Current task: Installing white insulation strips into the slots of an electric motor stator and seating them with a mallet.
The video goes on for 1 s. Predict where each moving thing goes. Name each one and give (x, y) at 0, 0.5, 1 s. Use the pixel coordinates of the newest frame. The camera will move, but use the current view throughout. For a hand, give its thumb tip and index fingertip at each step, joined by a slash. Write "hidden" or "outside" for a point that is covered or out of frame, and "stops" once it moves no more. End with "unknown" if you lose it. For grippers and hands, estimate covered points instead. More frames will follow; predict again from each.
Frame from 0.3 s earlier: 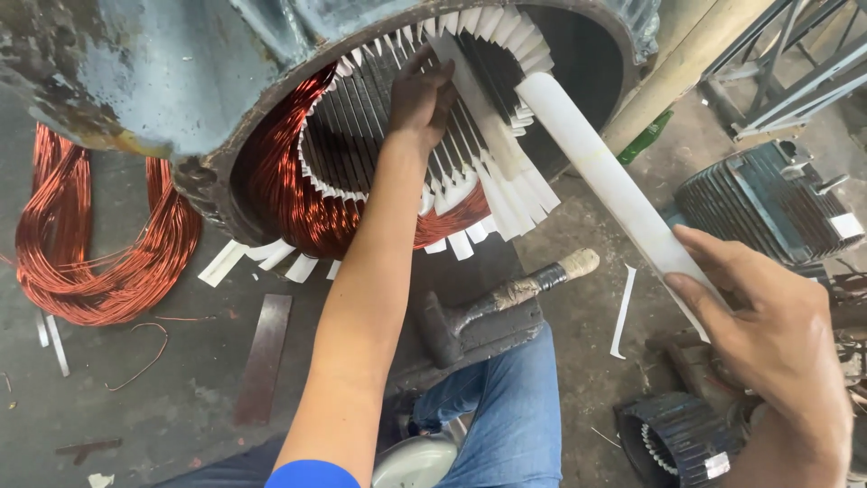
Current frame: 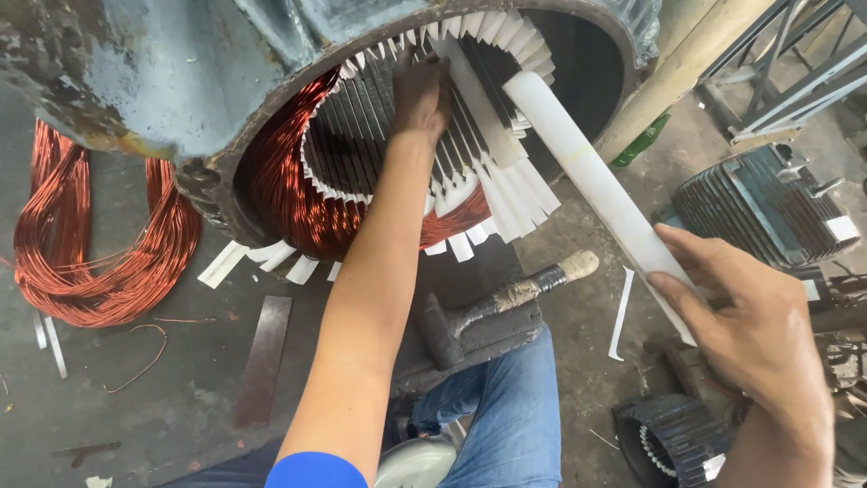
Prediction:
long white insulation strip: (603, 201) (522, 136) (495, 93)
left hand: (448, 65)/(417, 41) (463, 120)/(460, 85) (491, 123)/(489, 94)
right hand: (654, 282)/(659, 232) (584, 217)/(574, 175) (515, 148)/(512, 133)

